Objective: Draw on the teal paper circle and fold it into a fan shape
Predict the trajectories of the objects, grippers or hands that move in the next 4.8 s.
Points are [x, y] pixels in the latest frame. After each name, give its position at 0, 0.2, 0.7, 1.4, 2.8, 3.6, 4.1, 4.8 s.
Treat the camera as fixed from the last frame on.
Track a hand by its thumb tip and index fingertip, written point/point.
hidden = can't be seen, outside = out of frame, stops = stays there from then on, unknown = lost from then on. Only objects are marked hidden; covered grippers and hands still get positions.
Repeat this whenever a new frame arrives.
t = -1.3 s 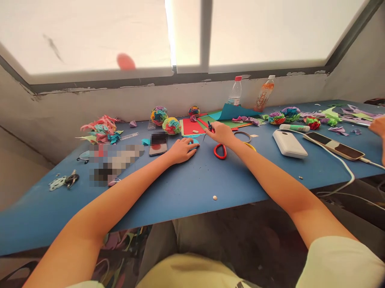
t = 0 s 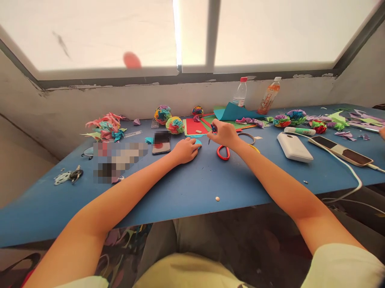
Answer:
teal paper circle: [197, 142] [197, 142] [197, 142] [197, 142] [196, 141] [193, 140] [193, 141] [192, 149]
dark blue drawing compass: [214, 130] [212, 127] [208, 135] [204, 145] hidden [201, 151] stops
left hand: [198, 152]/[200, 147] [199, 152]/[200, 146] [194, 152]/[191, 148] [194, 150]/[193, 143] [194, 146]/[193, 142] [194, 139]/[195, 141] [194, 139]/[195, 141] [195, 142]/[195, 142]

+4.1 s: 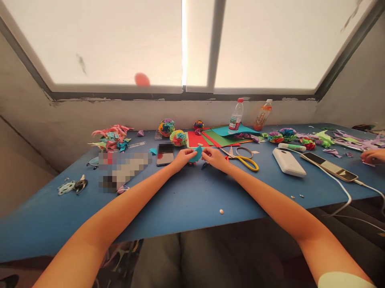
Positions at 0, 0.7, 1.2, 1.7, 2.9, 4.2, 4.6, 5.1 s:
teal paper circle: [197, 154] [195, 161] [197, 163] [202, 156] [195, 154] [199, 156] [199, 154] [200, 152]
right hand: [201, 154]/[202, 157] [198, 154]/[200, 157] [199, 156]/[199, 158] [203, 150]/[203, 150] [198, 160]/[190, 159] [193, 162]/[192, 151] [194, 162]/[194, 149] [200, 155]/[197, 147]

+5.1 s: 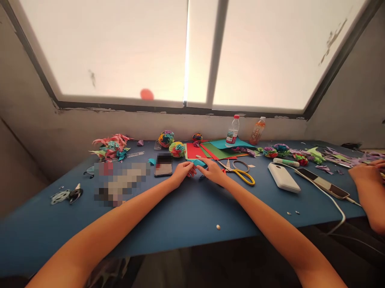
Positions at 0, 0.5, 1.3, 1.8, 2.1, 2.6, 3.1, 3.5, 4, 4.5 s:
right hand: [198, 166]/[196, 159] [204, 158]/[198, 163] [201, 161]/[198, 160] [204, 162]/[201, 161] [204, 165]/[199, 167] [201, 166]/[198, 166] [202, 166]/[201, 165] [200, 167]/[203, 165] [203, 165]/[200, 163] [203, 167]/[199, 168]

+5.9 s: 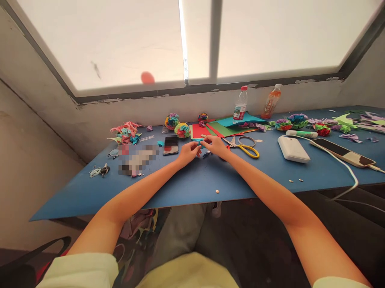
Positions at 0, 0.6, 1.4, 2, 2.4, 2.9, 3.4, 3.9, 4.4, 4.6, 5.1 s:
teal paper circle: [200, 143] [202, 147] [201, 147] [201, 146] [197, 145] [198, 148] [197, 146] [197, 146] [199, 149] [198, 151] [201, 148]
right hand: [201, 142]/[203, 145] [200, 143]/[201, 147] [199, 142]/[199, 141] [201, 144]/[197, 141] [199, 145]/[194, 143] [200, 145]/[194, 143] [197, 146]/[194, 140] [197, 145]/[196, 147] [198, 146]/[198, 148] [198, 147]/[197, 148] [201, 143]/[198, 145]

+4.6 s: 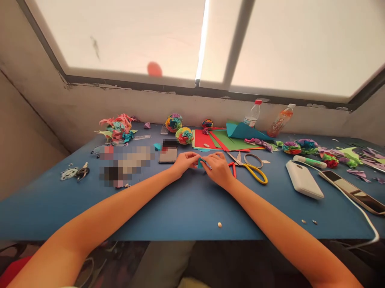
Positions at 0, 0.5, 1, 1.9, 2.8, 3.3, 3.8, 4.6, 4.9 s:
teal paper circle: [201, 165] [206, 163] [203, 155] [209, 165] [209, 163] [210, 163] [208, 163] stops
left hand: [201, 155]/[201, 157] [205, 159]/[205, 159] [202, 155]/[203, 156] [209, 165]/[208, 166] [209, 165]/[208, 166] [209, 162]/[208, 163] [209, 161]/[208, 162] stops
right hand: [202, 161]/[200, 161] [206, 157]/[203, 158] [205, 163]/[203, 159] [207, 155]/[212, 162] [208, 158]/[211, 158] [207, 158]/[210, 156] [206, 158]/[210, 161] [204, 160]/[207, 162] [205, 159]/[209, 165]

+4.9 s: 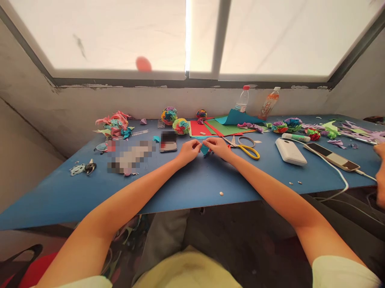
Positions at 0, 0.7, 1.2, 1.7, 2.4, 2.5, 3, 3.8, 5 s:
left hand: [204, 145]/[203, 145] [203, 145]/[201, 144] [202, 142]/[200, 140] [205, 144]/[204, 145] [205, 147]/[204, 146] [205, 146]/[204, 145] [205, 146]/[204, 146] [205, 146]/[204, 146] [201, 155]/[198, 150]

